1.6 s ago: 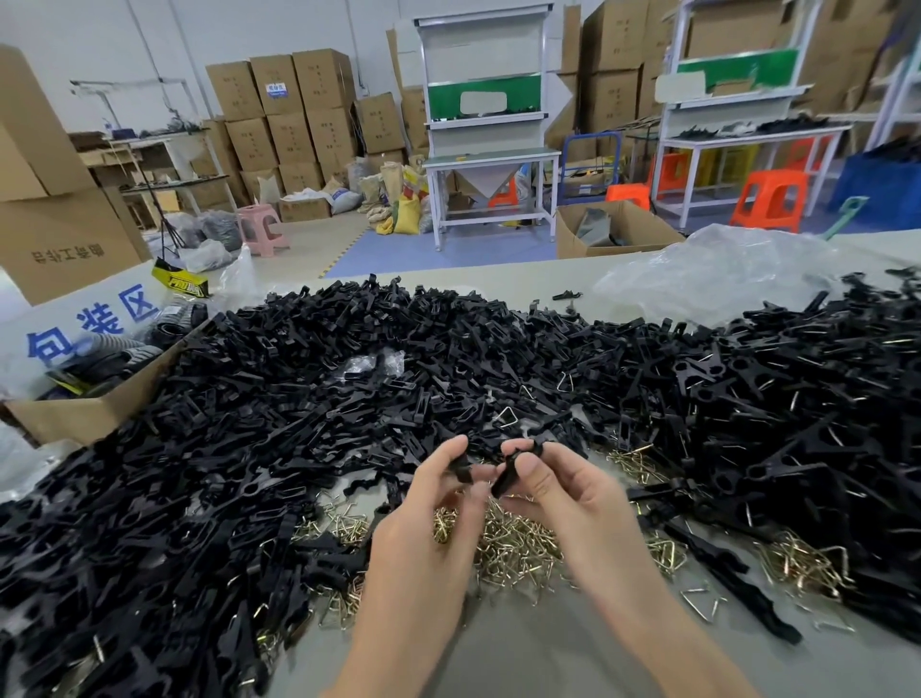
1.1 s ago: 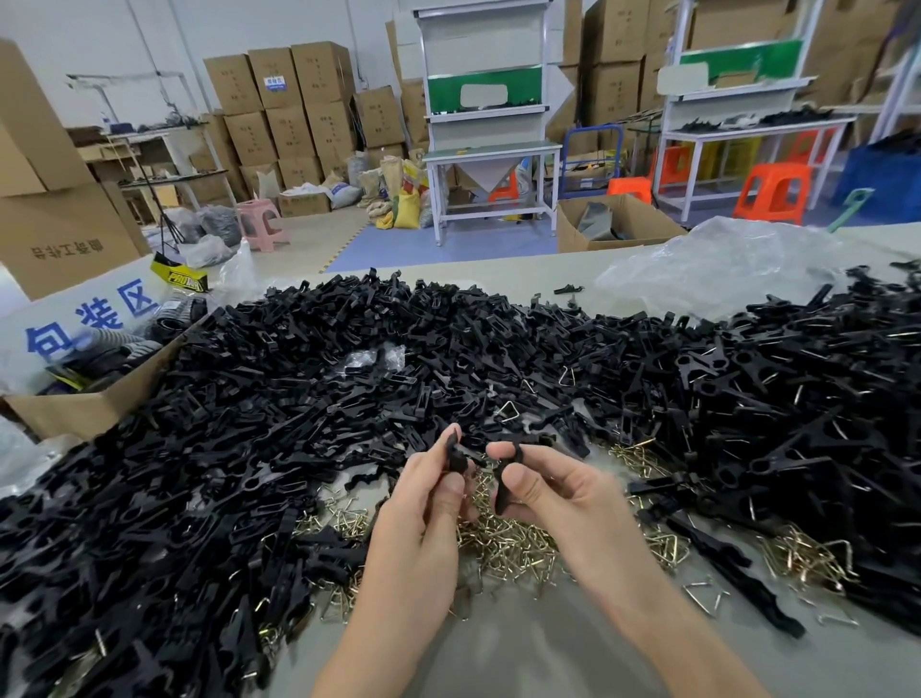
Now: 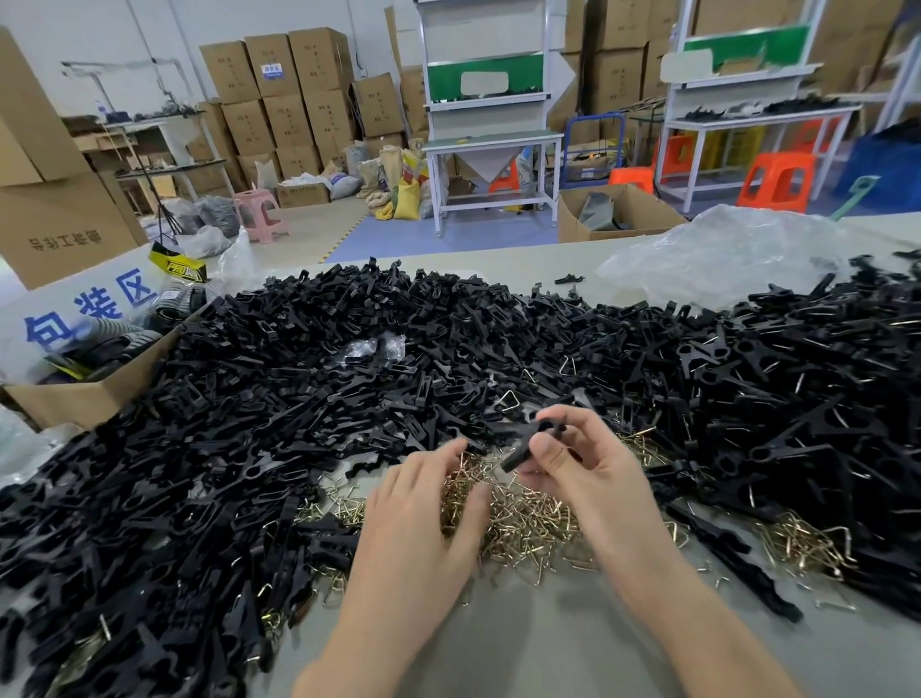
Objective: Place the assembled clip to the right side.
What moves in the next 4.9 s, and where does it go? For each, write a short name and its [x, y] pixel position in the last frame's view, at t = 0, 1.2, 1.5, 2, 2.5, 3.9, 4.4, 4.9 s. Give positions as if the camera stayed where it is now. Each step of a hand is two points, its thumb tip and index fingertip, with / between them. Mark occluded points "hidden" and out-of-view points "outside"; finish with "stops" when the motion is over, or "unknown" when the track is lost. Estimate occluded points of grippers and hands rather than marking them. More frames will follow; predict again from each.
black plastic clip: [530, 436] [550, 431] [550, 431] [507, 457] [498, 459] [491, 457] [485, 469] [484, 471]
left hand: [488, 486]/[475, 442] [466, 489]/[465, 492] [447, 472]/[448, 481] [445, 462]/[454, 447] [472, 482]/[490, 484] [439, 451]/[444, 426] [444, 455]/[454, 463] [451, 455]/[461, 462]
right hand: [533, 444]/[530, 422] [550, 430]/[550, 410] [552, 429]/[552, 411] [519, 438]/[500, 436] [520, 433]/[493, 432] [492, 470]/[497, 437] [474, 492]/[493, 462] [464, 495]/[488, 463]

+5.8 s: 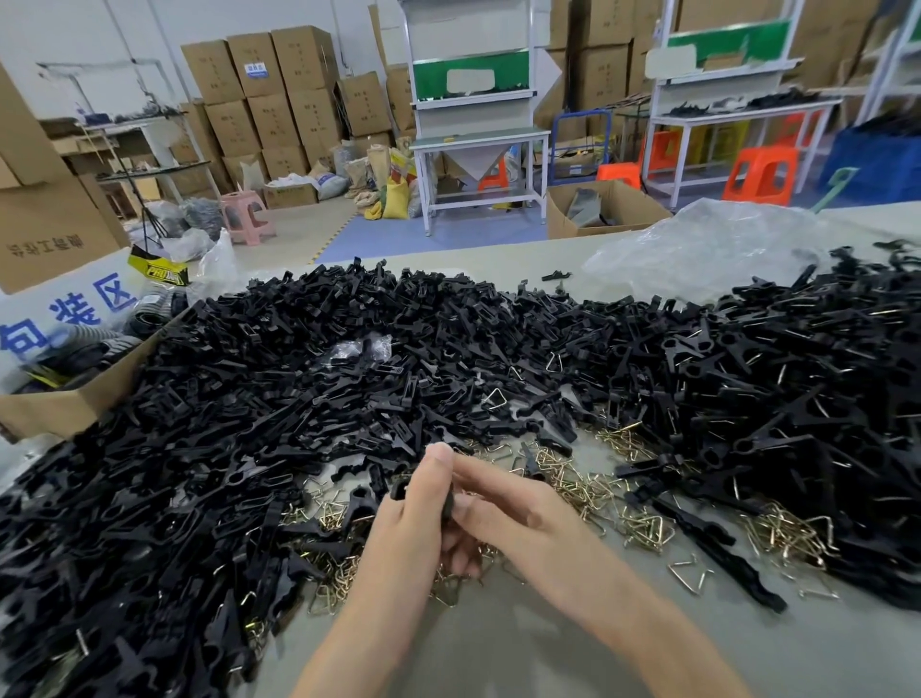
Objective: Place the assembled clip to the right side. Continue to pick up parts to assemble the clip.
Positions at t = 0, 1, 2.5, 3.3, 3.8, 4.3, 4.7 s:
black plastic clip: hidden hidden [518, 412] [533, 481] [537, 479] [473, 439] [491, 447]
left hand: [446, 448]/[459, 538] [440, 465]/[433, 445] [387, 450]/[400, 433] [418, 497]/[429, 473] [439, 472]/[441, 460] [463, 468]/[470, 450] [449, 456]/[465, 428]
right hand: [447, 497]/[418, 459] [594, 393]/[579, 375] [511, 435]/[521, 394] [506, 463]/[476, 439] [513, 459]/[481, 434] [458, 467]/[448, 435] [482, 445]/[474, 428]

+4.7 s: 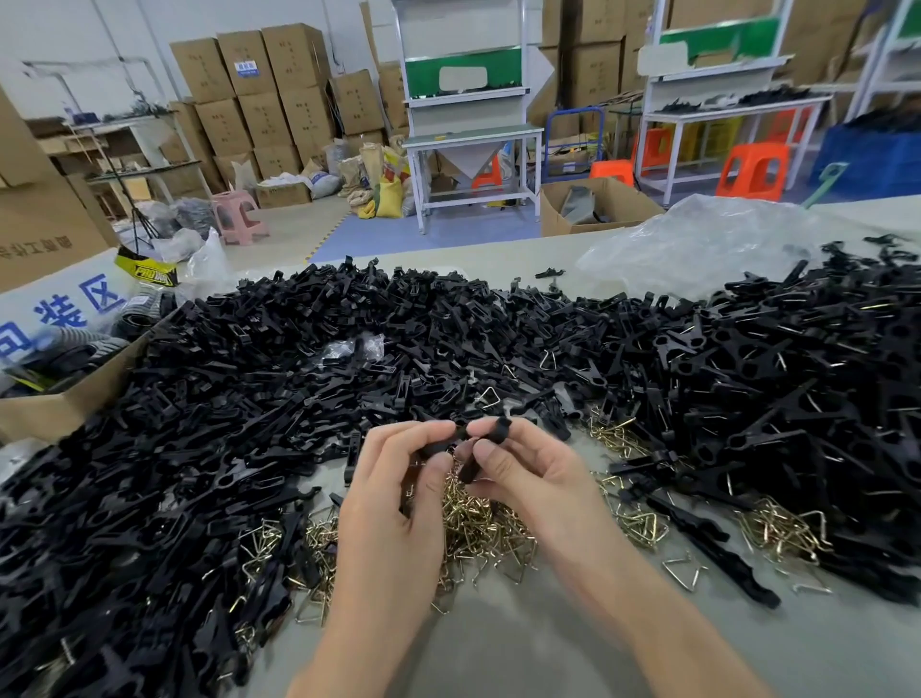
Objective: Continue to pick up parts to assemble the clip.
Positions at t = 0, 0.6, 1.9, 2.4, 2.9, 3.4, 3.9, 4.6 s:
black plastic clip: [482, 446] [479, 438] [451, 478] [489, 447] [530, 424] [521, 429] [497, 442] [497, 441]
left hand: [440, 456]/[456, 428] [430, 449]/[437, 422] [437, 454]/[443, 431] [432, 457]/[443, 443] [441, 470]/[449, 472] [417, 451]/[432, 440] [411, 467]/[429, 423] [384, 506]/[423, 435]
right hand: [473, 444]/[465, 427] [482, 448]/[474, 408] [461, 481]/[445, 438] [492, 453]/[494, 429] [531, 426]/[536, 403] [522, 430]/[527, 409] [500, 441]/[505, 418] [501, 442]/[503, 419]

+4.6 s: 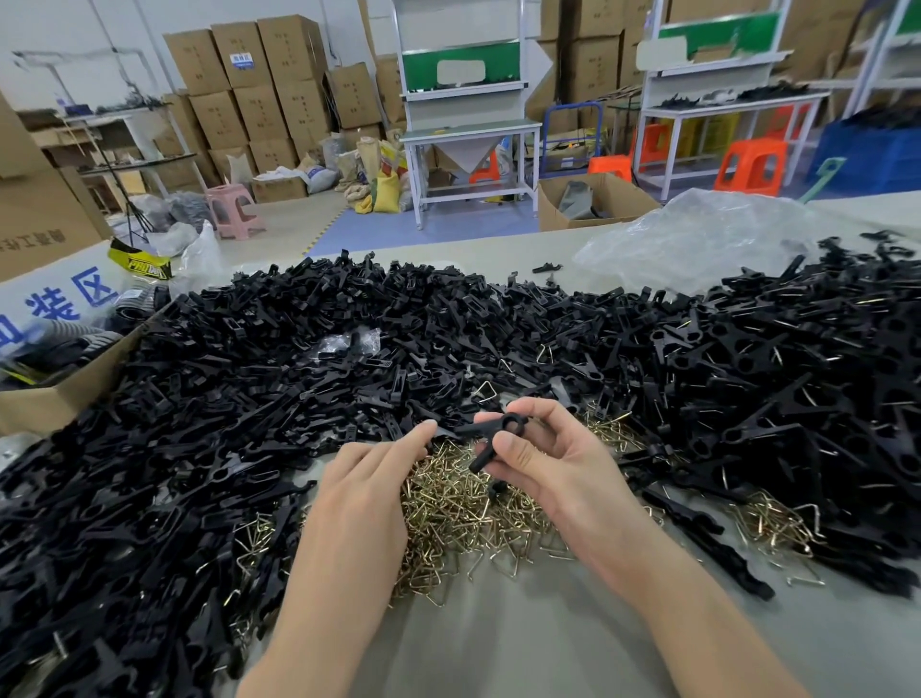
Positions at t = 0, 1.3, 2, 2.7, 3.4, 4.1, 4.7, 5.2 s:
black plastic clip: [494, 435] [473, 447] [467, 451] [467, 455] [468, 446] [466, 450] [398, 497] [421, 485]
left hand: [380, 500]/[420, 428] [431, 453]/[412, 419] [430, 455]/[414, 420] [429, 453]/[411, 407] [438, 460]/[431, 404] [447, 456]/[431, 402] [446, 437]/[472, 442] [413, 433]/[439, 416]
right hand: [498, 435]/[499, 413] [469, 446]/[478, 417] [468, 454]/[476, 425] [468, 464]/[485, 438] [483, 449]/[476, 425] [481, 454]/[475, 427] [431, 474]/[408, 490] [411, 509]/[397, 483]

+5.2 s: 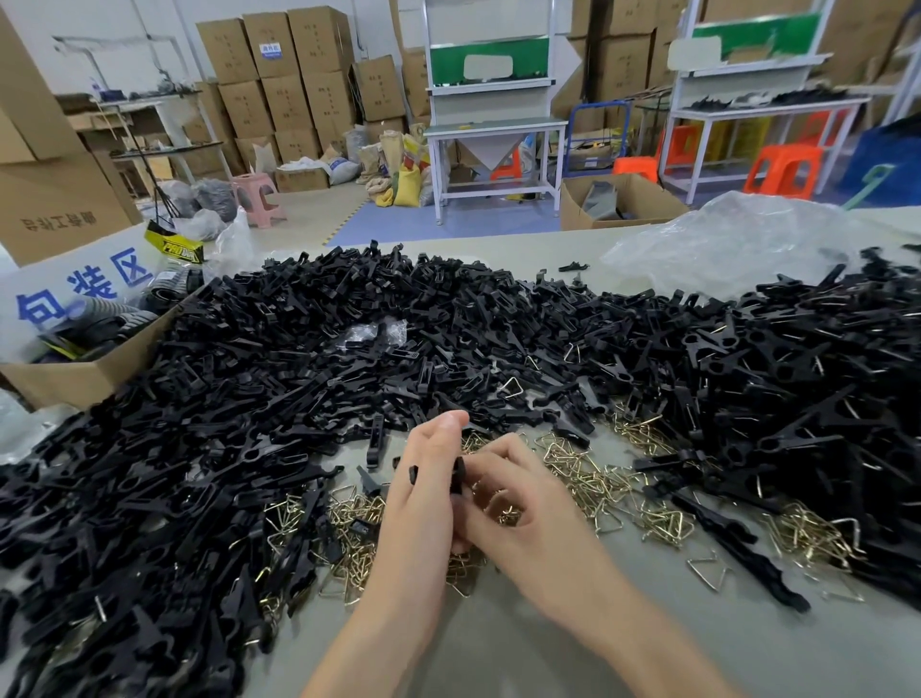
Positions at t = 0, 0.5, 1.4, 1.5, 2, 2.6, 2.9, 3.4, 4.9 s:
black plastic clip: [455, 475] [460, 467] [464, 469] [466, 468] [462, 474] [483, 502] [473, 509] [471, 525] hidden
left hand: [452, 423]/[473, 408] [454, 422]/[492, 418] [461, 456]/[512, 476] [462, 455]/[513, 478] [465, 423]/[508, 466] [508, 470]/[527, 433] [510, 481]/[533, 514] [509, 484]/[488, 554] unknown
right hand: [444, 498]/[430, 472] [454, 484]/[443, 468] [467, 487]/[440, 448] [467, 485]/[440, 452] [469, 481]/[450, 456] [488, 491]/[471, 478] [491, 487]/[465, 478] [482, 504]/[488, 513] unknown

